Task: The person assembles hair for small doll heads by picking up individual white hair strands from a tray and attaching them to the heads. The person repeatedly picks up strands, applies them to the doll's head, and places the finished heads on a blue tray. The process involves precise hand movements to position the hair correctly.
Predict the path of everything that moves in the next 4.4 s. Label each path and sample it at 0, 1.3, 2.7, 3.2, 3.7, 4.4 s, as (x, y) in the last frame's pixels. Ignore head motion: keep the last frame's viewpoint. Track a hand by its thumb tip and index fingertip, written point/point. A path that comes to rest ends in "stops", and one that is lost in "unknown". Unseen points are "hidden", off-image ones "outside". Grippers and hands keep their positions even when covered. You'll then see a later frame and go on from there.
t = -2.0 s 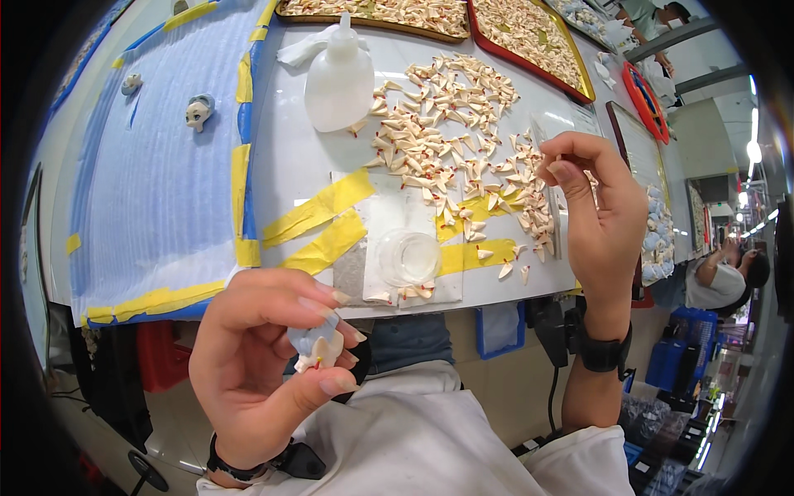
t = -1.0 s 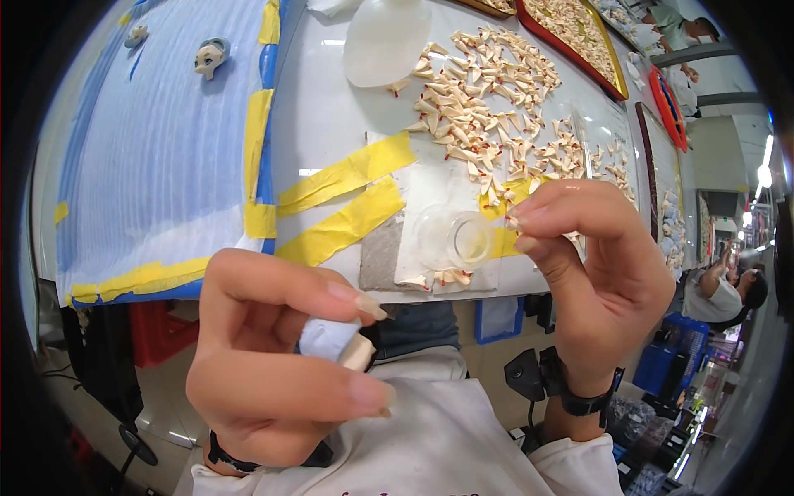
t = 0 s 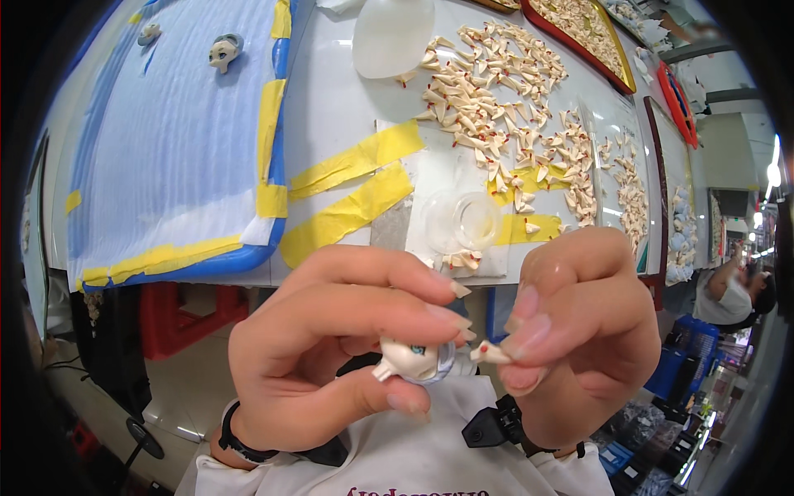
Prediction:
doll head with blue hair: (225, 51) (225, 51) (133, 79) (147, 117) (168, 160) (334, 165)
doll head with blue hair: hidden hidden hidden hidden (691, 256) (591, 345)
left hand: (454, 429)/(406, 314) (287, 321)/(215, 216) (123, 98)/(120, 80) unknown
right hand: (470, 370)/(521, 343) (683, 244)/(682, 229) (687, 264)/(694, 248) (683, 251)/(690, 236) (689, 266)/(695, 242) (576, 373)/(606, 351)

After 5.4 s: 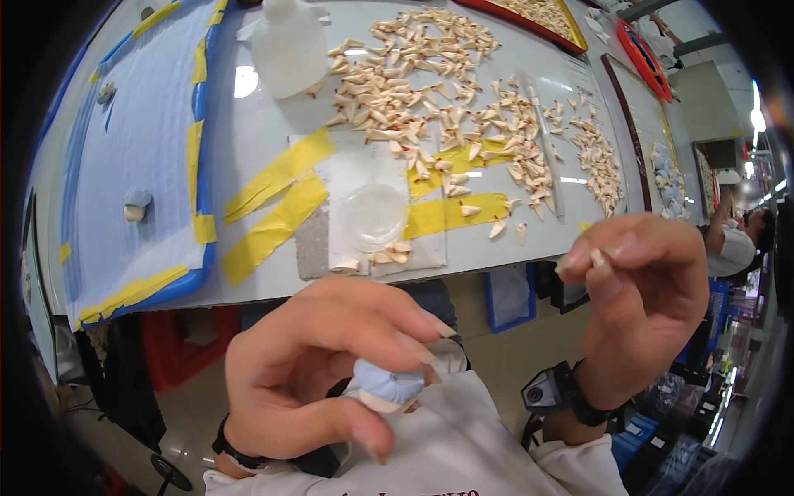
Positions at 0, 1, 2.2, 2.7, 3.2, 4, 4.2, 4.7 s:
doll head with blue hair: (387, 383) (265, 320) (288, 340) (305, 325) (329, 349) (433, 332) (683, 197) hidden
small cream pointed piece with red tip: (599, 260) hidden (468, 211) (403, 209) (368, 353) hidden hidden hidden
left hand: (406, 457)/(378, 343) (241, 350)/(270, 272) (301, 395)/(291, 299) (334, 382)/(301, 273) (374, 416)/(323, 303) (408, 363)/(419, 336) (110, 279)/(92, 230) (113, 245)/(118, 211)
right hand: (588, 267)/(613, 249) (562, 232)/(562, 218) (463, 224)/(495, 195) (441, 224)/(428, 204) (370, 363)/(388, 349) (413, 399)/(434, 282) (672, 202)/(671, 185) (642, 199)/(644, 175)

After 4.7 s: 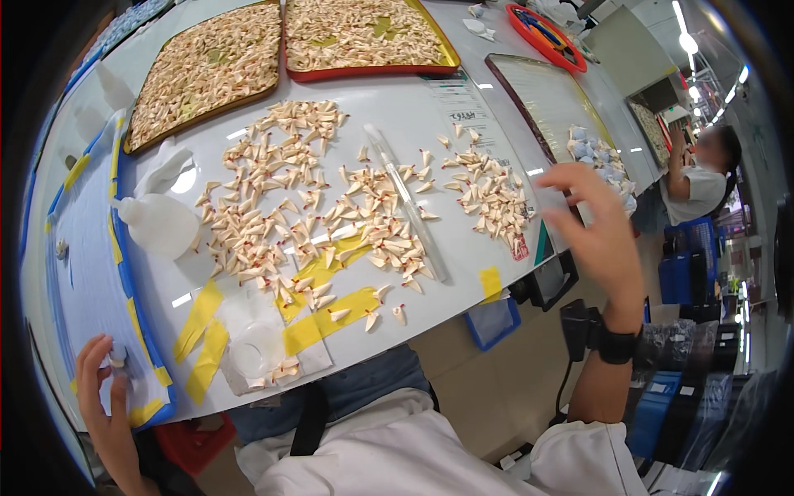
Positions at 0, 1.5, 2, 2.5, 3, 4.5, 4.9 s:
doll head with blue hair: (118, 357) (273, 437) (275, 440) (282, 435) (276, 435) (246, 431) (243, 433)
small cream pointed piece with red tip: hidden hidden (350, 311) (295, 356) (276, 456) (229, 438) (226, 443)
small cream pointed piece with red tip: hidden hidden hidden hidden hidden (396, 191) (403, 210)
left hand: (111, 379)/(106, 351) (285, 472)/(249, 421) (288, 467)/(246, 421) (281, 468)/(249, 418) (274, 482)/(240, 416) (265, 460)/(217, 407) (260, 465)/(217, 414)
right hand: (563, 209)/(558, 182) (420, 285)/(418, 264) (347, 317)/(350, 292) (308, 338)/(288, 322) (289, 437)/(272, 445) (406, 192)/(399, 184) (415, 213)/(409, 199)

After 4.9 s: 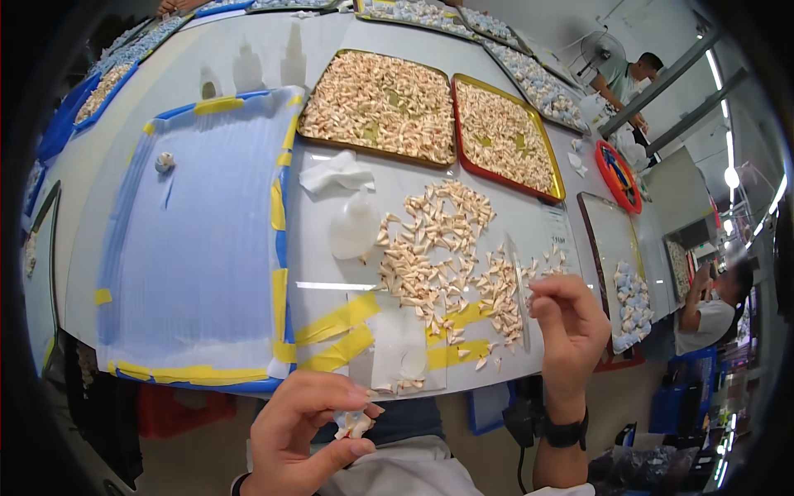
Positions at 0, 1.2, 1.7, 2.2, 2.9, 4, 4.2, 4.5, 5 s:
doll head with blue hair: (352, 423) (342, 428) (348, 422) (377, 432) (526, 366) hidden hidden hidden hidden
doll head with blue hair: (165, 162) (165, 162) (165, 162) (165, 162) (165, 162) (144, 215) (234, 398) (342, 443) (382, 431)
small cream pointed piece with red tip: (350, 427) (323, 429) (339, 431) (354, 432) hidden hidden hidden hidden hidden
small cream pointed piece with red tip: (531, 295) (524, 330) (424, 358) (392, 435) hidden hidden hidden hidden hidden
small cream pointed piece with red tip: hidden hidden hidden hidden hidden hidden hidden (588, 297) (551, 354)
left hand: (378, 450)/(354, 400) (364, 453)/(351, 417) (374, 460)/(350, 401) (396, 477)/(362, 408) (370, 436)/(344, 391) (149, 232)/(156, 206) (251, 416)/(250, 393) (357, 480)/(348, 456) (392, 462)/(384, 417)
right hand: (537, 299)/(537, 290) (526, 340)/(537, 329) (452, 361)/(444, 358) (400, 433)/(413, 433) (539, 371)/(546, 333) (560, 289)/(560, 280) (571, 283)/(570, 277) (596, 292)/(596, 286) (548, 359)/(559, 351)

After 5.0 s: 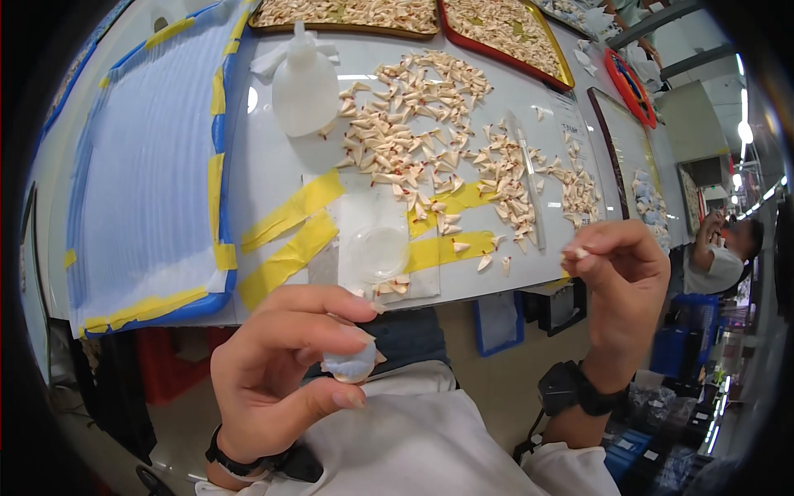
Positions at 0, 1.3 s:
doll head with blue hair: (350, 358) (378, 379)
small cream pointed piece with red tip: (578, 253) (378, 374)
left hand: (367, 403)/(351, 336) (402, 400)/(359, 342)
right hand: (574, 259)/(588, 249) (387, 353)/(394, 362)

